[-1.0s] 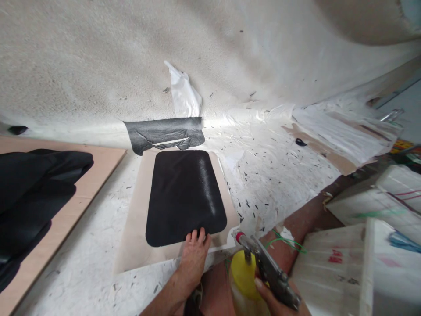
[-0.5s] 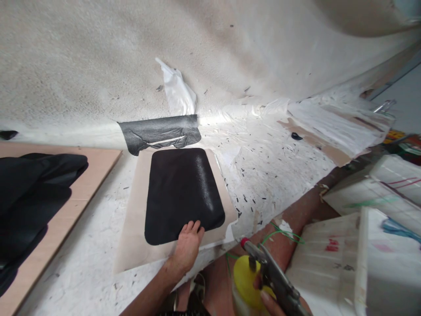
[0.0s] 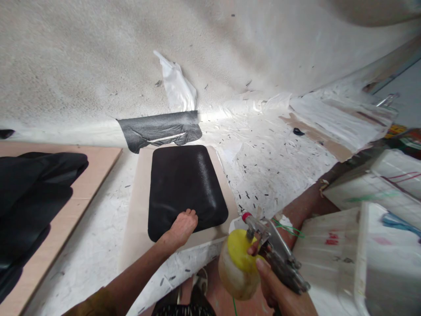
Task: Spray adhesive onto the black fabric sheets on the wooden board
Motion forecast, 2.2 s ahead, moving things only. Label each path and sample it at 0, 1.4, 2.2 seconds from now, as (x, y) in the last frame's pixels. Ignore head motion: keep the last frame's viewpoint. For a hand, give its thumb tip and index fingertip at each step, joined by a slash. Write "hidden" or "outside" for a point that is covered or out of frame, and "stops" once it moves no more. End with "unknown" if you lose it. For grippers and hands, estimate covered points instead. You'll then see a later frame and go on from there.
left hand: (186, 228)/(193, 225) (187, 209)/(189, 211) (198, 224)/(198, 217)

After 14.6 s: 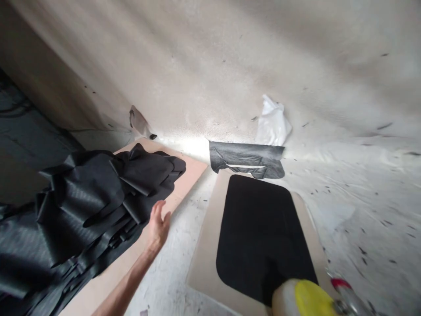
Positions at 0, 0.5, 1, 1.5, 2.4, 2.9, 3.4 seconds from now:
left hand: (167, 212)/(167, 203) outside/(299, 311) outside outside outside outside (266, 292)/(271, 291)

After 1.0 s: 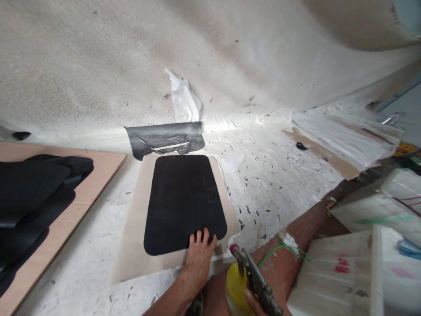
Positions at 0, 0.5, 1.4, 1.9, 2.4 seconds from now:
spray gun with yellow-lidded cup: (249, 281) (253, 266) (253, 252) hidden hidden
left hand: (208, 252)/(216, 237) (208, 252)/(216, 239) (207, 258)/(212, 241) (204, 255)/(212, 243) (188, 240)/(193, 236)
right hand: (253, 299)/(273, 313) (252, 272)/(249, 263) (251, 252)/(248, 247) unknown

